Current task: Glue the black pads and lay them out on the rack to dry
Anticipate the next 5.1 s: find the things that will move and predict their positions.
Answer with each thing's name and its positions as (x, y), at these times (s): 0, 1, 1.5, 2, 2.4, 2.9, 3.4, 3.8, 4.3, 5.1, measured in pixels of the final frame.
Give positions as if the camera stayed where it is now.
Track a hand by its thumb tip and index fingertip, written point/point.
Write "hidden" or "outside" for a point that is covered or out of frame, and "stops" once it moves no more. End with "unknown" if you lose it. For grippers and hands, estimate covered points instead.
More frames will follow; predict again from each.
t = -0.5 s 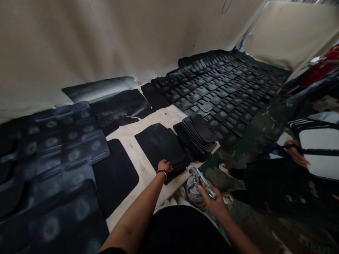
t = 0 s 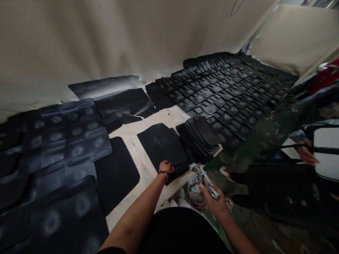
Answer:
metal glue spray gun: (200, 188) (203, 187) (198, 187) (193, 188) (199, 189) (194, 185) (198, 181) (201, 185) stops
black pad: (174, 150) (172, 147) (103, 171) (102, 165) stops
black pad: hidden hidden (171, 151) (171, 151) (172, 151) (172, 149) (173, 150) (173, 150) (173, 149) (115, 195)
left hand: (171, 163)/(170, 162) (168, 163)/(165, 156) (99, 192)/(95, 187) (93, 184)/(88, 186) (168, 159)/(166, 161) (168, 161)/(167, 160) (170, 164)/(169, 163) (170, 164)/(170, 163) (170, 164)/(170, 163) (108, 222)/(106, 214)

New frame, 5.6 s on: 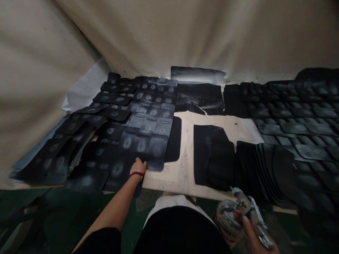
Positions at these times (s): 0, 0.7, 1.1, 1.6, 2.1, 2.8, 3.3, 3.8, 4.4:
metal glue spray gun: (241, 217) (244, 222) (245, 219) (244, 223) (255, 231) (241, 220) hidden hidden (252, 223)
black pad: (221, 162) (223, 159) (222, 159) (221, 159) (220, 160) (152, 184) (149, 176) stops
right hand: (244, 219)/(241, 216) (248, 224)/(243, 218) (250, 222)/(246, 218) (249, 224)/(245, 219) (262, 232)/(254, 226) (243, 220)/(240, 214) unknown

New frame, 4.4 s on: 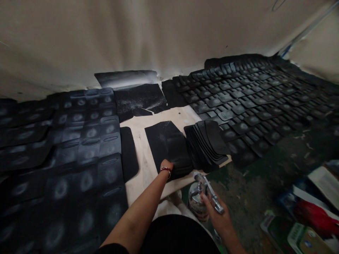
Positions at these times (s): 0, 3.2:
metal glue spray gun: (202, 195) (191, 171)
black pad: (179, 152) (54, 107)
left hand: (172, 164)/(171, 165) (158, 157)/(158, 158)
right hand: (204, 196)/(203, 190) (195, 168)/(198, 170)

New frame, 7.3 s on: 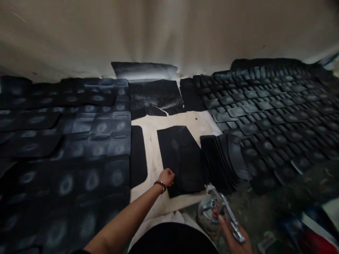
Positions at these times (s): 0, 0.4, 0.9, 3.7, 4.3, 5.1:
metal glue spray gun: (216, 212) (227, 232) (228, 235) (214, 217) (223, 237) (229, 234)
black pad: (191, 168) (193, 168) (194, 167) (65, 120) stops
left hand: (174, 173)/(173, 173) (182, 180)/(180, 179) (182, 183)/(181, 186) (169, 172)/(168, 174) (184, 182)/(180, 180) (184, 184)/(182, 187)
right hand: (221, 220)/(217, 214) (230, 234)/(224, 222) (232, 240)/(228, 227) (218, 221)/(217, 217) (226, 238)/(220, 226) (234, 235)/(229, 228)

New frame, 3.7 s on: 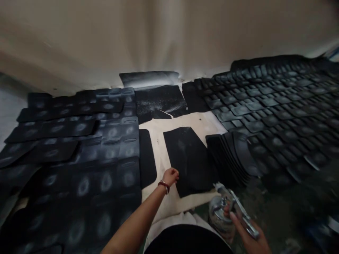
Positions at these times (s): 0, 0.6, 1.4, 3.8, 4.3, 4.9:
metal glue spray gun: (226, 212) (237, 232) (243, 228) hidden hidden (225, 204)
black pad: (199, 169) (200, 167) (201, 166) (108, 128) (108, 126) (107, 123)
left hand: (178, 172)/(177, 173) (192, 181)/(188, 180) (193, 183)/(192, 187) (114, 144)/(107, 140) unknown
right hand: (230, 214)/(229, 213) (240, 232)/(233, 221) (248, 229)/(243, 223) unknown

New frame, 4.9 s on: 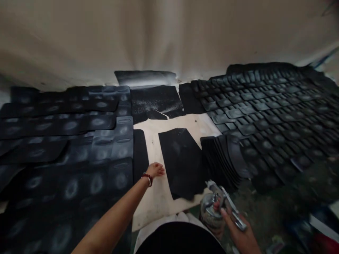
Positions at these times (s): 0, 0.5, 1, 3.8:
metal glue spray gun: (217, 208) (237, 234) (231, 234) hidden
black pad: (190, 175) (195, 176) (198, 172) (73, 148)
left hand: (162, 164)/(162, 166) (182, 187)/(175, 184) (187, 186)/(186, 187) (145, 166)/(145, 167)
right hand: (224, 213)/(219, 209) (242, 238)/(234, 230) (235, 239)/(229, 227) unknown

